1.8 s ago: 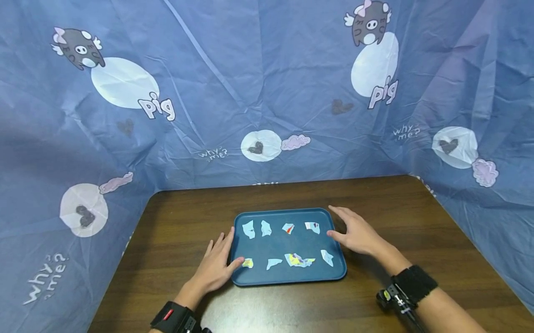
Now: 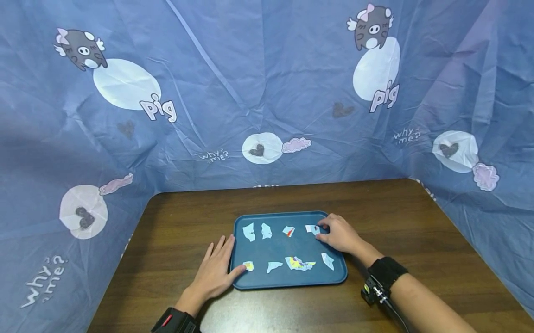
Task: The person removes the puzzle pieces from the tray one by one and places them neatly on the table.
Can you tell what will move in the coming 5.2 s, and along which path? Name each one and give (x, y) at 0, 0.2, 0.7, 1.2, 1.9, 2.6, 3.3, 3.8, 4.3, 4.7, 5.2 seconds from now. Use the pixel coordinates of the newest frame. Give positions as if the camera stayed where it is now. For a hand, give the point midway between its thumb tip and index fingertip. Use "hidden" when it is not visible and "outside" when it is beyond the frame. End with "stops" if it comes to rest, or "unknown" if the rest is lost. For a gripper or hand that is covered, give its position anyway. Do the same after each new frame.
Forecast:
white and blue puzzle piece with dark mark: (313, 229) (313, 229) (313, 229) (313, 230) (315, 222) (328, 213) (347, 208) (357, 209) (352, 215) (350, 216) (348, 217)
right hand: (312, 228) (312, 228) (312, 229) (311, 229) (314, 221) (327, 212) (345, 208) (354, 209) (350, 213) (348, 215) (346, 215)

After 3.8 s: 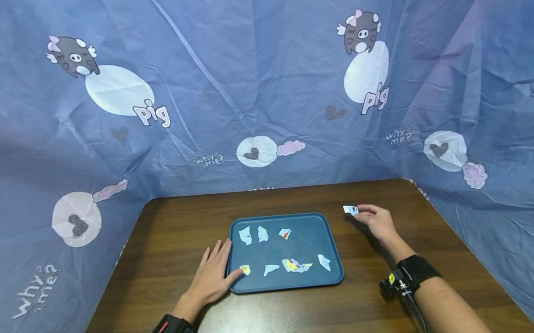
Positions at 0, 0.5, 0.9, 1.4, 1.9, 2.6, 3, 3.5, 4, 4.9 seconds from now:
blue plastic tray: (285, 253) (285, 253) (285, 253) (285, 253) (285, 253) (285, 253) (283, 253) (274, 254) (271, 254) (265, 253)
white and blue puzzle piece with dark mark: (351, 210) (347, 215) (345, 217) (343, 218) (341, 218) (342, 219) (342, 219) (341, 218) (338, 219) (330, 219)
left hand: (236, 250) (236, 250) (236, 250) (236, 250) (236, 249) (235, 249) (234, 250) (224, 251) unknown
right hand: (349, 209) (345, 214) (343, 215) (341, 216) (339, 216) (340, 216) (340, 216) (338, 216) (335, 216) (329, 216)

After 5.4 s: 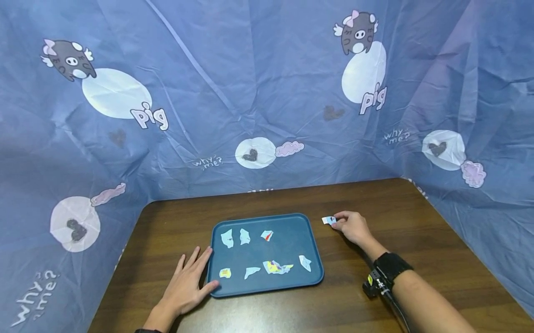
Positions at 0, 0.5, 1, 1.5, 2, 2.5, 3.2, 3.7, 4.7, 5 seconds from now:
small pale blue puzzle piece: (305, 263) (305, 263) (305, 263) (305, 263) (305, 263) (305, 263) (305, 263) (305, 261) (304, 257) (309, 246)
right hand: (327, 218) (328, 218) (328, 220) (328, 220) (322, 218) (304, 226) (299, 244) (302, 259) (303, 254) (306, 245)

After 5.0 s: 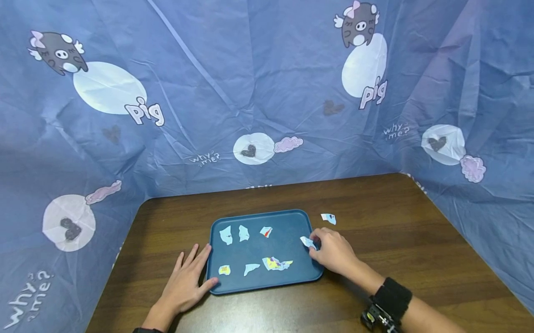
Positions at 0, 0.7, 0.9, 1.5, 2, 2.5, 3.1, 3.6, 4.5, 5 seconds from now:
small pale blue puzzle piece: (308, 242) (319, 227) (323, 224) (335, 217) (343, 214) (346, 215) stops
right hand: (305, 241) (318, 226) (322, 222) (333, 216) (341, 214) stops

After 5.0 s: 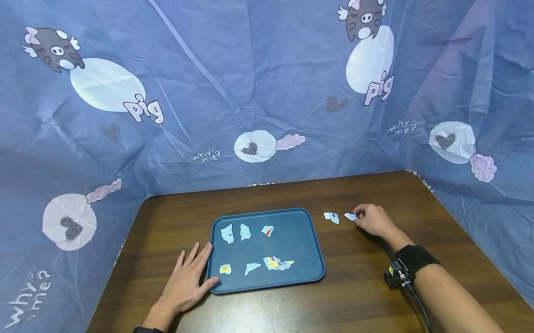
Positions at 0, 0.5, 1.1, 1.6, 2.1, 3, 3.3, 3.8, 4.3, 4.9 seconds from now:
right hand: (348, 214) (346, 213) (324, 217) (304, 227) (293, 240) (283, 258) (283, 260) stops

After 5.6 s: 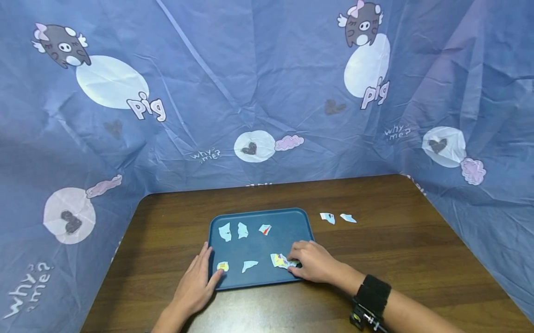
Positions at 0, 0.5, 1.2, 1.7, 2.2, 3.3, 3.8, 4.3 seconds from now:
large yellow and blue puzzle piece: (283, 262) (294, 248) (316, 234) (333, 224) (351, 215) (364, 216) stops
right hand: (284, 260) (295, 249) (315, 236) (332, 227) (351, 218) (363, 218) stops

